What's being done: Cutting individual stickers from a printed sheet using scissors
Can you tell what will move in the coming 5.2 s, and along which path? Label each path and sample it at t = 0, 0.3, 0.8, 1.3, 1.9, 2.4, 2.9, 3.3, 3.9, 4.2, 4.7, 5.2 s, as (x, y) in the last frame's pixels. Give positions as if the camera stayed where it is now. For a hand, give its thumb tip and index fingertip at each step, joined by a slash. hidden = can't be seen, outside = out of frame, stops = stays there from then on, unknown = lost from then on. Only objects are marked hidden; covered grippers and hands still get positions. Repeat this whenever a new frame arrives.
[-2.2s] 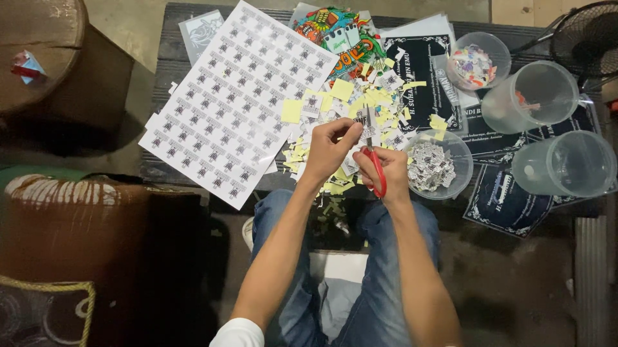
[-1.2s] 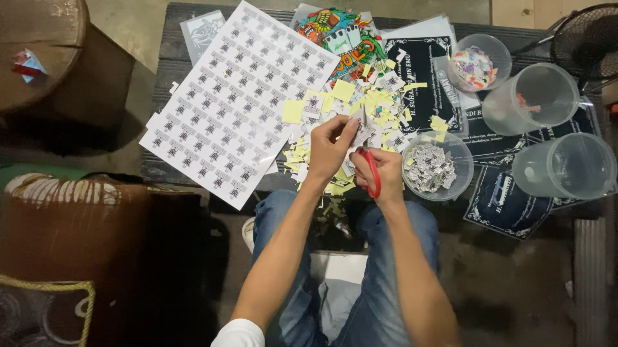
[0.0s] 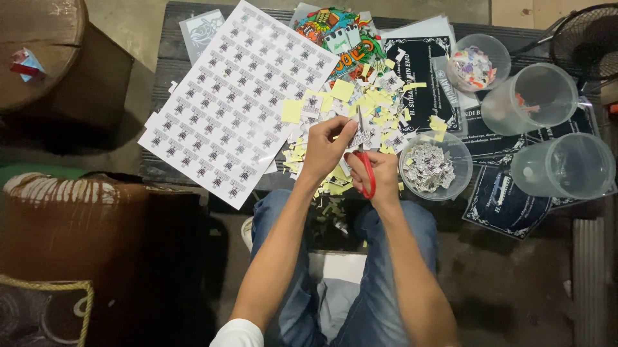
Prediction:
red-handled scissors: (364, 153) (383, 145) (396, 133) (387, 143) (370, 151) stops
small trimmed printed sticker: (359, 131) (355, 129) (364, 136) (345, 125) (344, 127) (345, 127) (346, 125) (346, 126) (345, 128) (353, 135) (358, 131) (360, 129)
left hand: (352, 123)/(356, 131) (352, 126)/(352, 132) (371, 143)/(366, 139) (361, 129)/(358, 132) (356, 131)/(359, 132) (357, 132)/(359, 132) (357, 131)/(359, 136) (357, 132)/(358, 136) (357, 131)/(359, 132) (360, 135)/(360, 137) (361, 130)/(361, 130) (358, 128)/(360, 127)
right hand: (344, 156)/(357, 173) (364, 140)/(363, 159) (373, 135)/(380, 127) (365, 144)/(369, 138) (350, 158)/(355, 152) (352, 158)/(356, 158) (352, 157)/(358, 162) (352, 158)/(363, 170) stops

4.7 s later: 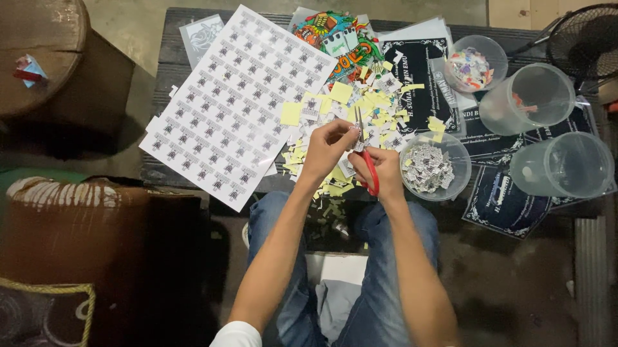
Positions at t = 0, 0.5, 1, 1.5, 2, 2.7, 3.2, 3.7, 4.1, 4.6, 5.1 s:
red-handled scissors: (365, 150) (366, 151) (364, 151) (384, 141) (391, 137) (367, 150) (366, 150) (365, 151) (369, 153) (403, 141) (460, 154)
small trimmed printed sticker: (355, 132) (358, 131) (358, 133) (351, 130) (366, 132) (357, 135) (356, 136) (353, 136) (350, 137) (370, 141) hidden
left hand: (359, 132)/(359, 132) (356, 130)/(357, 129) (355, 127)/(357, 127) (347, 126)/(351, 129) (362, 137)/(366, 142) (355, 127)/(358, 130) (351, 128)/(355, 132) (351, 127)/(353, 135) (349, 127)/(350, 131) (361, 132)/(362, 134) (300, 117)/(311, 129)
right hand: (349, 156)/(361, 171) (348, 155)/(361, 169) (347, 154)/(361, 169) (363, 138)/(362, 151) (366, 141)/(374, 132) (347, 157)/(352, 146) (351, 158)/(354, 159) (349, 159)/(353, 164) (353, 160)/(357, 164) (373, 146)/(384, 136) (435, 153)/(456, 149)

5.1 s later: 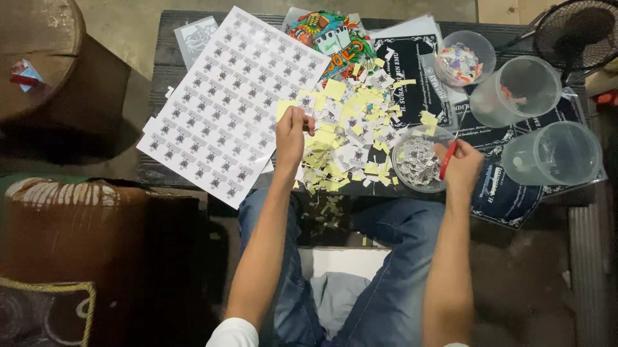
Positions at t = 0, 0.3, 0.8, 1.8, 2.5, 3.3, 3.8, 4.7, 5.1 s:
red-handled scissors: (453, 145) (440, 128) (383, 110) (373, 129) (384, 131) (384, 130) (394, 129) stops
square white sticker with black logo: (352, 156) (352, 156) (352, 156) (349, 138) (351, 133) (356, 136) (362, 139) (357, 136) (357, 133)
left hand: (296, 110)/(306, 121) (320, 119)/(321, 130) (352, 169)/(338, 148) (345, 147)/(346, 138) (343, 137)/(347, 146) (347, 141)/(351, 143) (365, 157)/(360, 159) (356, 148)/(353, 139) (362, 144)/(358, 139)
right hand: (429, 144)/(449, 140) (414, 132)/(425, 119) (365, 126)/(369, 111) (354, 145)/(370, 123) (362, 139)/(378, 124) (359, 146)/(376, 127) (372, 139)/(384, 128) (366, 139)/(381, 123) (367, 140)/(385, 123)

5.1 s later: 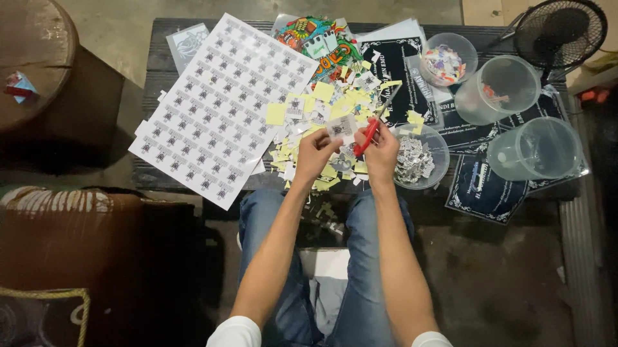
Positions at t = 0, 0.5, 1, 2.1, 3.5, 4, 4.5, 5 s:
red-handled scissors: (375, 124) (364, 127) (351, 137) (339, 143) (338, 148) (341, 147) (360, 136) (355, 142)
square white sticker with black logo: (342, 129) (339, 128) (326, 123) (319, 123) (315, 125) (320, 128) (328, 133) (317, 133)
left hand: (346, 139)/(342, 136) (336, 133)/(336, 132) (332, 131)/(329, 130) (323, 125)/(319, 123) (324, 124)/(322, 133) (328, 129)/(325, 137) (336, 133)/(335, 134) (323, 129)/(325, 143)
right hand: (352, 136)/(368, 119) (342, 140)/(353, 125) (329, 146)/(340, 130) (321, 150)/(326, 150) (321, 155)/(332, 163) (324, 150)/(336, 163) (337, 143)/(345, 134) (331, 147)/(338, 135)

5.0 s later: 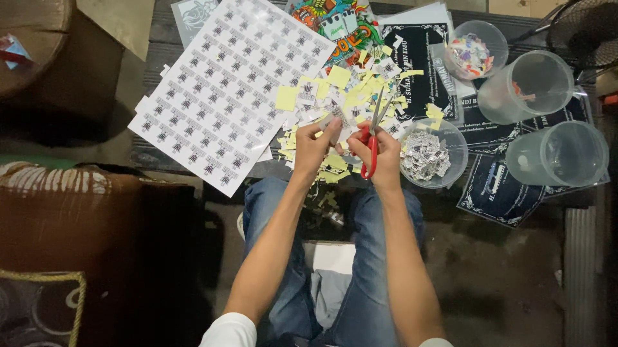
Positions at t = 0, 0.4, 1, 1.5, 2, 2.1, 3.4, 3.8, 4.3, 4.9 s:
red-handled scissors: (373, 136) (348, 148) (348, 148) (347, 148) (350, 152) stops
left hand: (341, 120)/(341, 135) (327, 117)/(332, 130) (332, 121)/(331, 142) (331, 122)/(331, 142) (334, 120)/(329, 141) (335, 120)/(330, 141) (329, 119)/(331, 142) (338, 122)/(337, 142) stops
right hand: (347, 141)/(356, 127) (326, 156)/(332, 145) (331, 151)/(335, 160) (333, 152)/(341, 167) (337, 158)/(346, 170) (338, 157)/(346, 171) (333, 154)/(340, 167) (335, 150)/(342, 170) (337, 152)/(345, 170) (335, 153)/(348, 170)

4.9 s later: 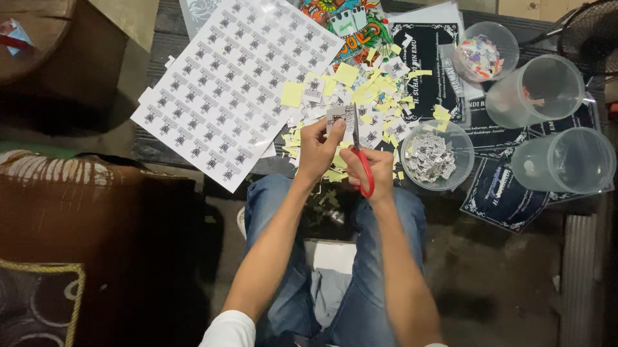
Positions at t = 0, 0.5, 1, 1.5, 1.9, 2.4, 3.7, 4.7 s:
red-handled scissors: (358, 151) (361, 148) (365, 147) (364, 148) (366, 147) (369, 144) (393, 136) (360, 147)
square white sticker with black logo: (341, 120) (346, 121) (351, 123) (348, 125) (350, 125) (354, 124) (354, 127) (337, 120)
left hand: (341, 121)/(340, 139) (347, 123)/(344, 141) (350, 125)/(349, 141) (348, 125)/(347, 140) (349, 126)/(349, 140) (353, 128)/(352, 144) (369, 131)/(358, 143) (348, 126)/(345, 141)
right hand: (341, 151)/(353, 169) (348, 147)/(350, 166) (352, 142)/(353, 169) (351, 146)/(360, 167) (351, 142)/(358, 167) (357, 139)/(358, 165) (360, 134)/(370, 126) (344, 146)/(349, 167)

